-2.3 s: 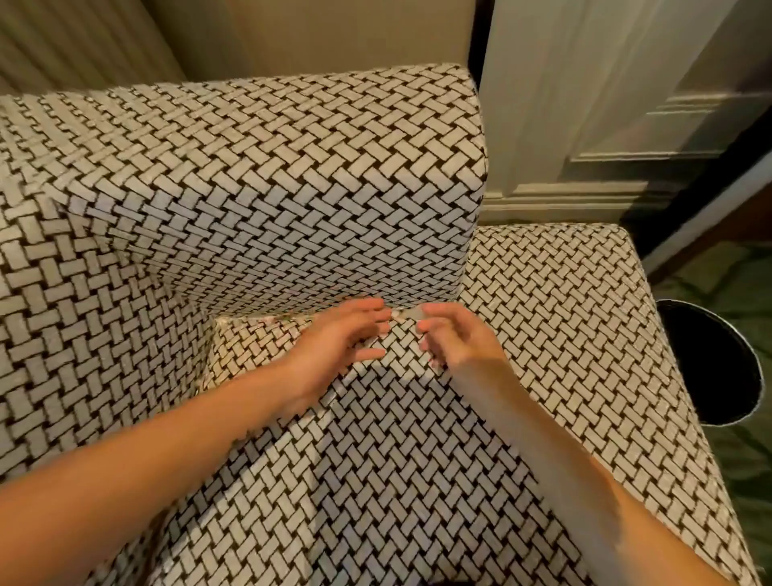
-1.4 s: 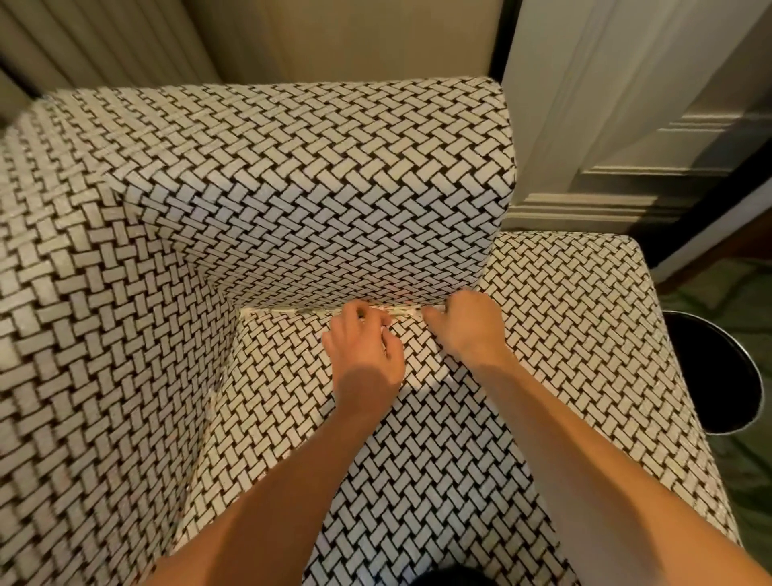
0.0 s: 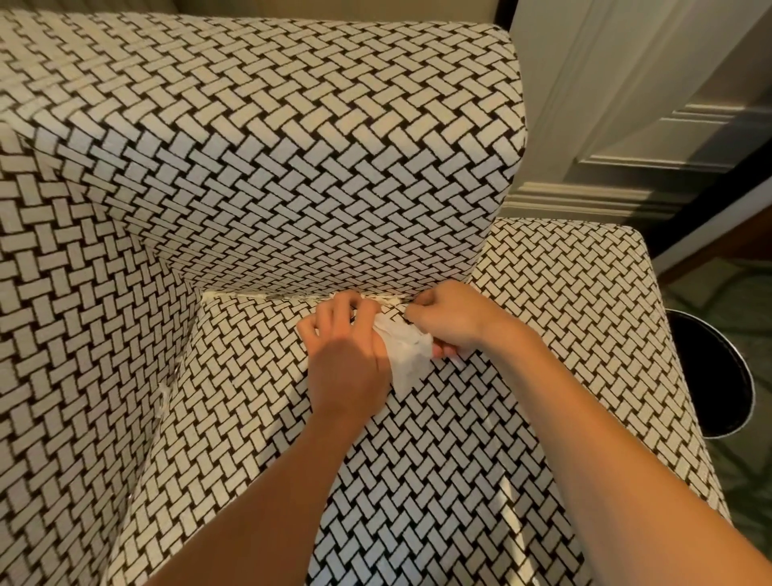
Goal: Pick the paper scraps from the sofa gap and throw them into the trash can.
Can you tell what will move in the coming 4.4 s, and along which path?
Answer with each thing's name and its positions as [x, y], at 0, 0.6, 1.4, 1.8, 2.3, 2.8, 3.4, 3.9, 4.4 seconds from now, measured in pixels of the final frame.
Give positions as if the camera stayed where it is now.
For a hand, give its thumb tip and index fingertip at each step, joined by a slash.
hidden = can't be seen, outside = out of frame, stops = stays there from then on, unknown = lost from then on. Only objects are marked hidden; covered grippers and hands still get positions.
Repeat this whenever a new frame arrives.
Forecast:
white tissue scraps with yellow bits: [407, 350] [397, 354] [389, 359] [388, 362] [381, 375] [379, 364] [366, 361] [343, 371] [348, 377]
left hand: [366, 332]/[373, 313] [362, 326]/[374, 325] [344, 345]/[334, 341] [340, 344]/[333, 313] [340, 340]/[336, 314] [337, 349]/[336, 301] [340, 358]/[342, 320] [306, 342]/[317, 360] [310, 350]/[316, 339]
right hand: [411, 310]/[413, 329] [381, 304]/[390, 322] [390, 301]/[391, 330] [388, 313]/[375, 311] [373, 359]/[358, 356] [373, 317]/[373, 291] [359, 361]/[349, 309] [334, 360]/[335, 325] [351, 307]/[362, 297]

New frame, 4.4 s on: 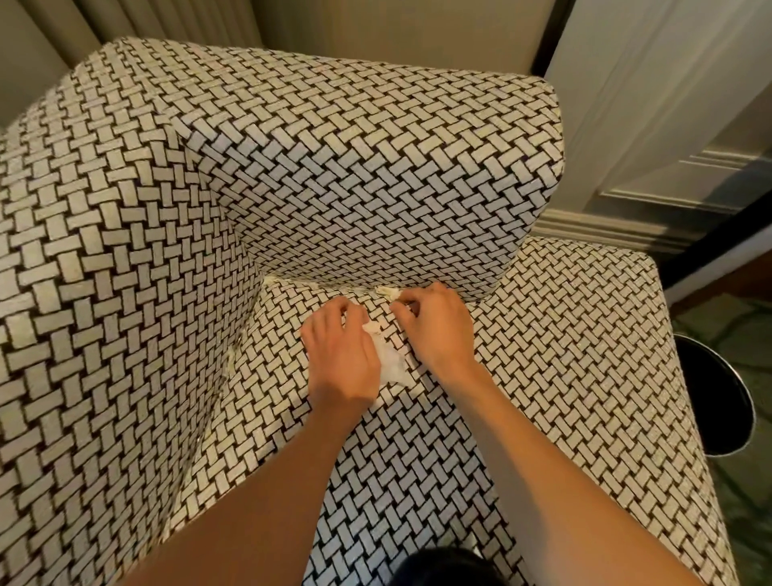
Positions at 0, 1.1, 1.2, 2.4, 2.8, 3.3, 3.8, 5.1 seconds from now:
white tissue scraps with yellow bits: [387, 359] [429, 287] [431, 261] [415, 273] [393, 343] [388, 328] [388, 324] [397, 332]
small silver coin: hidden [425, 223] [445, 185] [465, 104] stops
left hand: [358, 332]/[361, 324] [393, 247]/[389, 273] [391, 221]/[387, 247] [385, 228]/[382, 234] [369, 310]/[372, 318] [366, 303]/[357, 310] [366, 305]/[358, 303] [373, 313]/[372, 302]
right hand: [395, 299]/[403, 291] [439, 212]/[430, 221] [461, 171]/[449, 184] [453, 243]/[470, 172] [419, 321]/[419, 301] [398, 293]/[424, 306] [393, 293]/[403, 293] [403, 318]/[399, 318]

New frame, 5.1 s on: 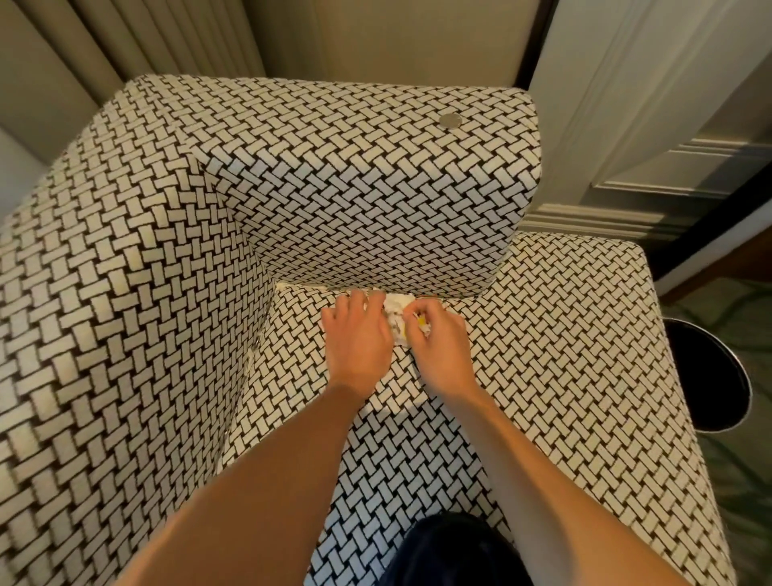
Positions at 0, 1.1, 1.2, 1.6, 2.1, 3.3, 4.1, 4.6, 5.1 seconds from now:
white tissue scraps with yellow bits: [401, 327] [683, 387] [714, 376] outside [728, 374] [745, 436] hidden hidden hidden
crumpled white paper scraps: [397, 301] [397, 301] [397, 301] [397, 301] [397, 301] [397, 301] [436, 305] [378, 299] [369, 325]
left hand: [378, 312]/[377, 302] [617, 385]/[616, 337] [648, 374]/[640, 328] [750, 348]/[726, 322] [740, 349]/[742, 364] [405, 315]/[415, 306] [377, 293]/[390, 298] [379, 309]/[387, 305] [349, 320]/[363, 322]
right hand: [405, 314]/[402, 315] [716, 369]/[683, 354] [752, 371]/[707, 345] outside/[769, 353] [770, 406]/[720, 391] [518, 347]/[473, 333] [427, 309]/[434, 288] [381, 309]/[385, 288] [419, 339]/[412, 323]

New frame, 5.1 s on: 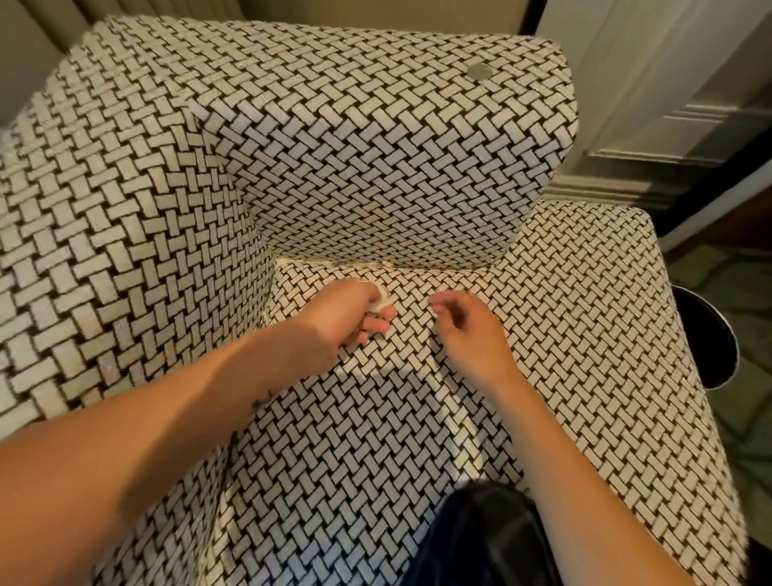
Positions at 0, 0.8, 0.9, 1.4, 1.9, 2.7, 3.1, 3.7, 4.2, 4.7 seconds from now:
crumpled white paper scraps: [380, 301] [378, 311] [374, 308] [346, 277] [336, 257] [335, 259] [337, 260] [365, 269] [331, 262] [329, 263]
left hand: [368, 296]/[380, 297] [385, 301]/[401, 300] [382, 297]/[396, 291] [345, 283]/[325, 267] [338, 262]/[326, 253] [335, 266]/[333, 257] [336, 269]/[317, 254] [357, 267]/[363, 254] [331, 276]/[335, 252] [325, 279]/[331, 254]
right hand: [439, 313]/[430, 297] [389, 295]/[389, 279] [379, 295]/[378, 274] [391, 265]/[386, 249] [374, 268]/[376, 283] [379, 265]/[377, 277] [380, 259]/[378, 276] [360, 275]/[356, 275] [362, 267]/[361, 280] [364, 268]/[355, 284]

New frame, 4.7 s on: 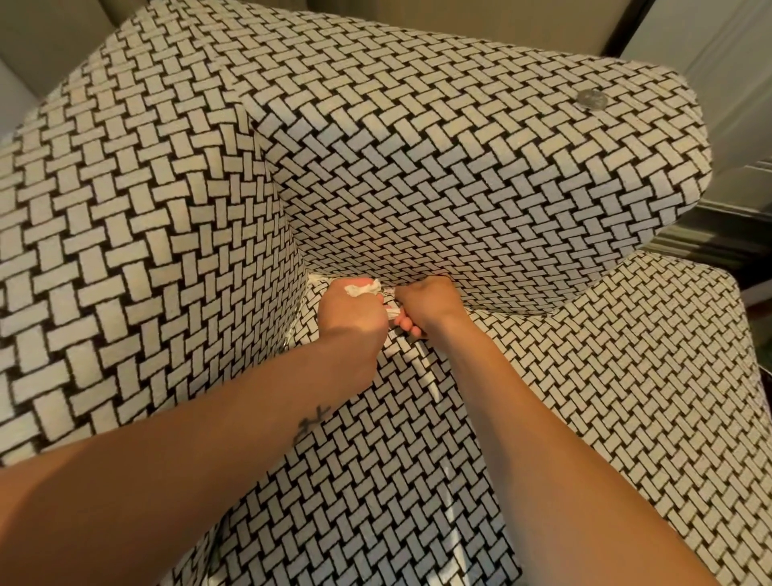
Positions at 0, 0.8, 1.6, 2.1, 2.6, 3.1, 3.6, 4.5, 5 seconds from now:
crumpled white paper scraps: [367, 289] [385, 284] [357, 275] [350, 261] [356, 273] [348, 267] [349, 267] [397, 300] [344, 268]
left hand: [361, 309]/[372, 281] [381, 293]/[387, 274] [357, 294]/[364, 267] [350, 282]/[355, 251] [360, 290]/[359, 260] [348, 293]/[354, 259] [345, 292]/[355, 258] [389, 277]/[391, 269] [349, 286]/[346, 257]
right hand: [403, 297]/[391, 314] [390, 316]/[386, 308] [381, 298]/[377, 306] [378, 296]/[379, 316] [383, 302]/[381, 304] [371, 293]/[380, 312] [394, 293]/[389, 305] [402, 305]/[394, 276] [424, 303]/[415, 283]

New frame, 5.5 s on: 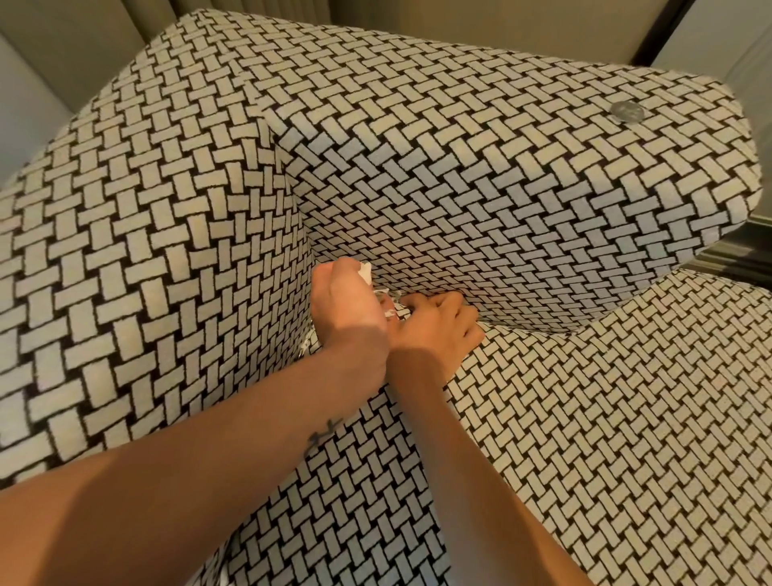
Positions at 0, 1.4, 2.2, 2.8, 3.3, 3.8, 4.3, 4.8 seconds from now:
crumpled white paper scraps: [364, 273] [465, 309] outside outside outside stops
left hand: [350, 269]/[360, 266] [459, 316]/[483, 301] outside outside outside outside outside [352, 363]/[377, 358]
right hand: [390, 298]/[409, 299] [455, 331]/[464, 326] outside outside outside outside outside [430, 396]/[421, 365]

